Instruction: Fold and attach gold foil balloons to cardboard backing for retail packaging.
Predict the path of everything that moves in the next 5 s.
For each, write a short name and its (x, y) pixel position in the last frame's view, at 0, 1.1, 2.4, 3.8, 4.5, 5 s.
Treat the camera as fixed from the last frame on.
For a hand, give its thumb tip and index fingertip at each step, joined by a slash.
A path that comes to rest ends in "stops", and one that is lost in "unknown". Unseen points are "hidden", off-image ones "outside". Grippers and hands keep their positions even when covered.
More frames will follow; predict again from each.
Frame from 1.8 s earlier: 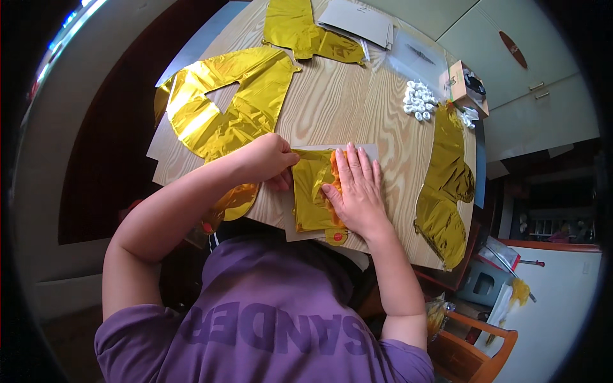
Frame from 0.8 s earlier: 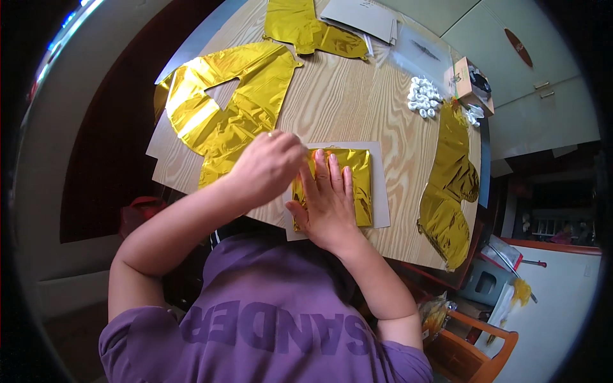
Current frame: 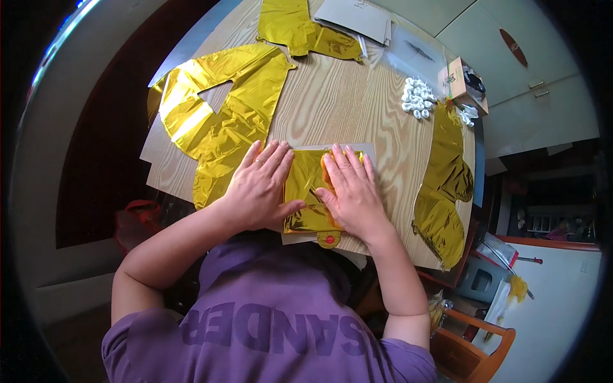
left hand: (301, 205)/(288, 150) (298, 210)/(283, 156) (313, 214)/(312, 156) unknown
right hand: (320, 189)/(330, 156) (311, 193)/(328, 151) (313, 193)/(330, 151) (331, 188)/(348, 150) (323, 191)/(343, 150) (306, 211)/(328, 152)

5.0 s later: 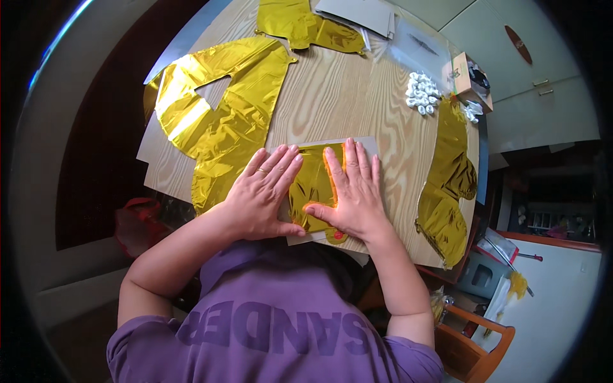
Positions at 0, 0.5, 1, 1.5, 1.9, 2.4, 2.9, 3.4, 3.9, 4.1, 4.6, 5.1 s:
folded gold foil balloon: (326, 189) (325, 187) (325, 186) (333, 186) (342, 187) (347, 190) (347, 188) (350, 185) (361, 179) (360, 184) (367, 165) (364, 182)
cardboard backing sheet: (330, 190) (330, 189) (329, 188) (337, 190) (344, 190) (349, 192) (349, 195) (351, 194) (347, 198) stops
right hand: (308, 209)/(330, 148) (325, 217)/(333, 177) (336, 183)/(340, 153) (314, 185)/(334, 142) (347, 174)/(366, 144) (355, 187)/(368, 155) (353, 191)/(365, 158) (359, 187)/(369, 154) (342, 250)/(350, 220) (344, 251)/(346, 230) (375, 176)/(377, 173) (402, 188)/(405, 183)

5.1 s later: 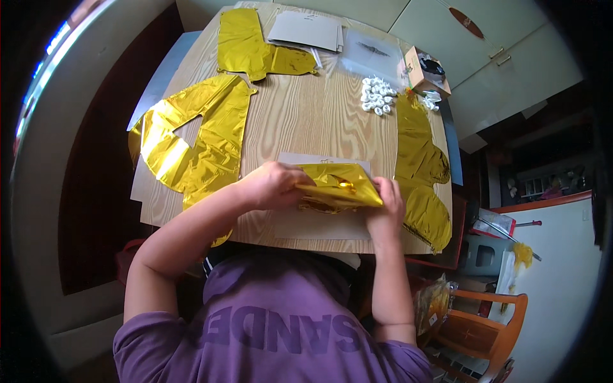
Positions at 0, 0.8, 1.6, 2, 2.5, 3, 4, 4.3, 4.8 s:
folded gold foil balloon: (335, 188) (328, 199) (324, 197) (327, 199) (326, 204) (324, 205) (322, 211) stops
left hand: (297, 195)/(307, 185) (299, 213)/(314, 198) (296, 210)/(315, 189) (294, 228)/(304, 157) (315, 187)/(314, 165) (315, 184)/(315, 165) (326, 180)/(324, 172) (345, 176)/(341, 172) (345, 175)/(339, 174)
right hand: (372, 187)/(374, 182) (379, 131)/(385, 134) (392, 207)/(391, 194) (338, 185)/(344, 161) (360, 171)/(355, 171) (362, 178)/(359, 173) (354, 181)/(353, 185) (351, 175)/(350, 179) (352, 190)/(351, 193)

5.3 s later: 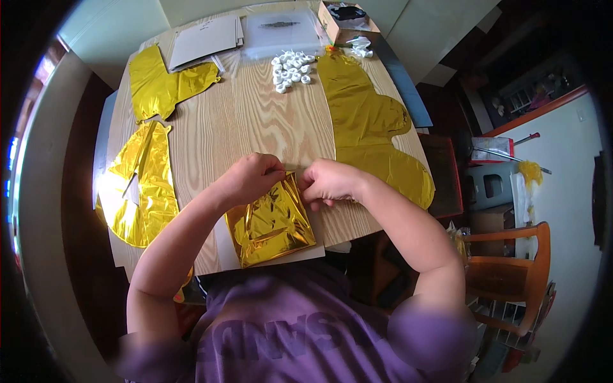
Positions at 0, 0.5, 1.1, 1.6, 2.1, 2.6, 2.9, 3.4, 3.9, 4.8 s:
folded gold foil balloon: (270, 219) (270, 219) (267, 223) (267, 225) (267, 225) (266, 223) (270, 224) (271, 228) (276, 235) (283, 232)
cardboard backing sheet: (268, 220) (268, 220) (268, 220) (268, 220) (268, 220) (268, 220) (279, 226) (278, 227) (280, 234) (281, 233)
left hand: (283, 174)/(279, 174) (283, 174)/(279, 172) (291, 172)/(286, 172) (288, 181)/(285, 177) (289, 176)/(283, 178) (292, 177)/(285, 177) (294, 178)/(291, 166) (258, 203)/(255, 182) (269, 202)/(268, 186) (286, 248)/(279, 199)
right hand: (305, 199)/(304, 201) (303, 195)/(302, 195) (303, 193)/(302, 193) (300, 195)/(305, 197) (299, 195)/(302, 197) (303, 200)/(303, 198) (316, 191)/(315, 185) (300, 174)/(303, 178) (301, 185)/(311, 189) (286, 234)/(290, 189)

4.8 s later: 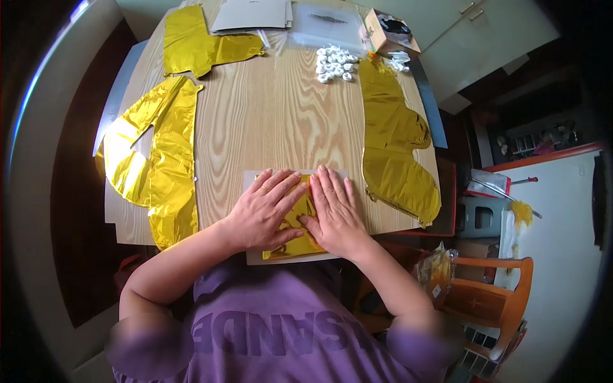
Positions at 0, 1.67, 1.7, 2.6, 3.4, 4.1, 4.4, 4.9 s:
folded gold foil balloon: (300, 216) (290, 210) stops
left hand: (299, 232)/(304, 182) (252, 181)/(259, 173) (252, 181)/(259, 174) (252, 180)/(249, 177) (254, 183)/(248, 185) (238, 209)/(251, 196) (242, 216)/(256, 197) (245, 227)/(258, 203)

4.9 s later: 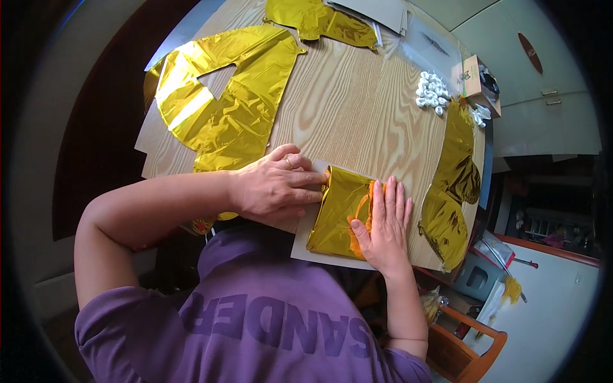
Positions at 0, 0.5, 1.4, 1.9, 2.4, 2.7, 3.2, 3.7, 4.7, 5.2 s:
folded gold foil balloon: (349, 214) (345, 217) (343, 216) (351, 217) (354, 203) (352, 203) (349, 203) (349, 208) (353, 210) (348, 212)
cardboard backing sheet: (347, 216) (347, 216) (345, 219) (347, 216) (353, 202) (350, 203) (346, 205) (348, 210) stops
left hand: (299, 214)/(322, 195) (301, 207)/(314, 186) (306, 226)/(324, 172) (323, 226)/(330, 163) (356, 220)/(351, 162) unknown

